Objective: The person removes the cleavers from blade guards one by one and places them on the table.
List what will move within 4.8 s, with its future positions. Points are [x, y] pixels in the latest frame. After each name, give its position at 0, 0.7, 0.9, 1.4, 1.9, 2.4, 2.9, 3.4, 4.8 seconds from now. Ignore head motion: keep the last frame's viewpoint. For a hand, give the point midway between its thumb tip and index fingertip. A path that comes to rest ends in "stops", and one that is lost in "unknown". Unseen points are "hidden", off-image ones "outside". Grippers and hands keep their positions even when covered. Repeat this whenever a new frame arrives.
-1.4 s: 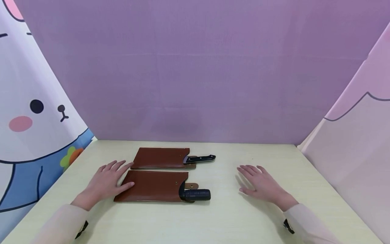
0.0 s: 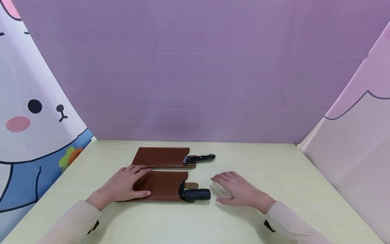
left hand: [150, 181] [155, 187] [156, 188] stops
right hand: [212, 190] [199, 192] [197, 193] [193, 196] [190, 197] stops

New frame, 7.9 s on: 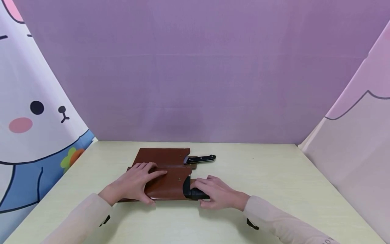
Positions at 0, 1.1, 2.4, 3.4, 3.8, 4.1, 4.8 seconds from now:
black-bladed cleaver: [192, 192] [191, 191] [194, 189] [195, 188] [196, 189] [197, 189] [200, 188]
right hand: [193, 196] [197, 197] [205, 198] [209, 197] [212, 197] [213, 197] [219, 198]

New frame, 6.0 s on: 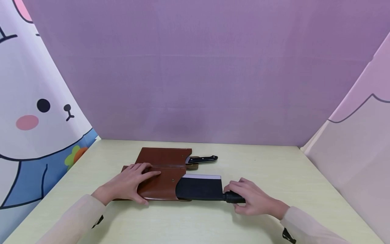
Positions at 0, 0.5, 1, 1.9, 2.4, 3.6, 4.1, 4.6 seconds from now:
black-bladed cleaver: [205, 188] [207, 188] [207, 189] [209, 188] [213, 187] [227, 187] [231, 188] [233, 190]
right hand: [228, 200] [231, 200] [233, 200] [236, 200] [239, 199] [254, 199] [259, 201] [261, 203]

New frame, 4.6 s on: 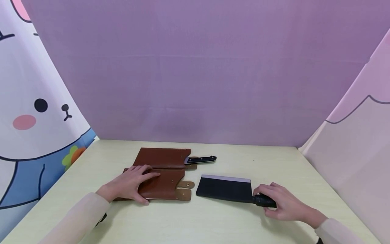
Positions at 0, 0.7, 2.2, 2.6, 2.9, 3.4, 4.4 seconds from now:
black-bladed cleaver: [232, 190] [231, 191] [230, 188] [230, 188] [229, 187] [225, 186] [225, 186]
left hand: [153, 188] [154, 190] [155, 191] [155, 191] [155, 191] [155, 191] [156, 176]
right hand: [259, 203] [259, 202] [257, 195] [256, 195] [257, 194] [257, 194] [241, 181]

